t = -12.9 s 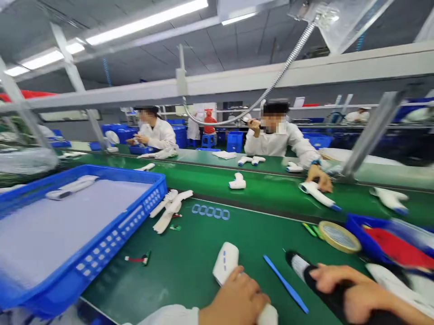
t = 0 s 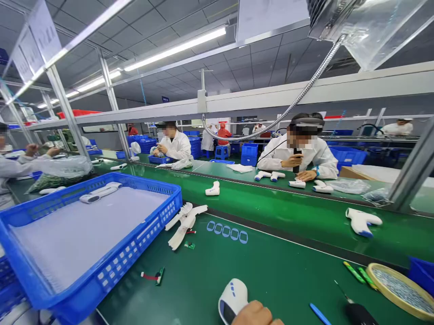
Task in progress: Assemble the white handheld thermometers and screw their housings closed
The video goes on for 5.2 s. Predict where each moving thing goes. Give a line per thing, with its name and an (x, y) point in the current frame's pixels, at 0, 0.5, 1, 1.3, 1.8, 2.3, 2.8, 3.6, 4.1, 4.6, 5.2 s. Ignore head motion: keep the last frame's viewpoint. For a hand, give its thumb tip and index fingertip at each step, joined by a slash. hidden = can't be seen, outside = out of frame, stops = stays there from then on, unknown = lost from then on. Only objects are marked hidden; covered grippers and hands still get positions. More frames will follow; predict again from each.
white handheld thermometer with blue buttons: outside outside outside outside outside outside outside (268, 312) outside outside outside
black electric screwdriver: (359, 314) (359, 314) outside outside (407, 322) (353, 307) (347, 311) outside outside outside hidden
pair of green batteries: (359, 274) (359, 274) (359, 274) (359, 274) (359, 274) (359, 274) (359, 274) (359, 274) hidden hidden (272, 270)

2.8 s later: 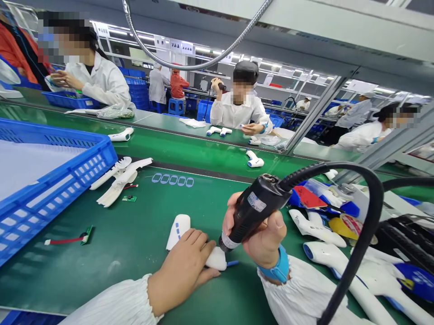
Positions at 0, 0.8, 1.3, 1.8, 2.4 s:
white handheld thermometer with blue buttons: (193, 246) (197, 231) (199, 238) (196, 248) (194, 247)
black electric screwdriver: (251, 212) (304, 259) (293, 249) (293, 249) hidden
pair of green batteries: (261, 190) (261, 190) hidden hidden (205, 201)
left hand: (221, 272)/(217, 245) (209, 204)/(202, 196) (206, 200)/(206, 207) (204, 200)/(206, 212) (197, 197)/(205, 211)
right hand: (282, 216)/(232, 204) (285, 215)/(270, 212) (252, 185)/(254, 182) (249, 188)/(250, 187) (197, 196)/(200, 191)

